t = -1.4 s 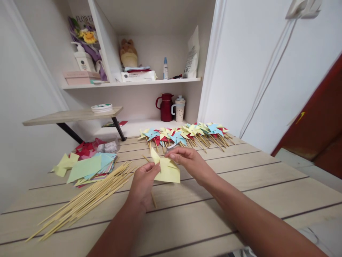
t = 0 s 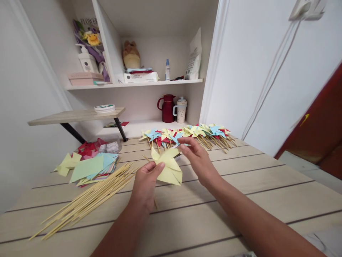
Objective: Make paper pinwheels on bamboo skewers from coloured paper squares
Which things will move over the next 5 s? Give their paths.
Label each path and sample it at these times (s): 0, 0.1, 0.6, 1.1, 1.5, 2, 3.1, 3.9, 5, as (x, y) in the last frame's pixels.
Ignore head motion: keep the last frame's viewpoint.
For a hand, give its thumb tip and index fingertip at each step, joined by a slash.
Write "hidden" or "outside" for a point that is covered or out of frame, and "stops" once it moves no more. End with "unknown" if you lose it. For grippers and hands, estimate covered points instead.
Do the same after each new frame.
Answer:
yellow paper pinwheel: (167, 166) (164, 163) (164, 164) (156, 159) (155, 160) (159, 162) (163, 163) (164, 164) (170, 170)
left hand: (167, 163)/(167, 162) (163, 161)/(162, 158) (165, 162)/(164, 161) (156, 159)/(155, 158) (157, 158)/(157, 156) (160, 160)/(162, 157) (165, 163)/(165, 161) (167, 163)/(168, 164) (172, 169)/(173, 166)
right hand: (181, 146)/(178, 142) (181, 145)/(180, 145) (165, 164)/(167, 167) (172, 159)/(171, 150) (168, 171)/(164, 162) (168, 170)/(164, 165) (166, 165)/(170, 167) (166, 165)/(173, 168) (174, 160)/(169, 166)

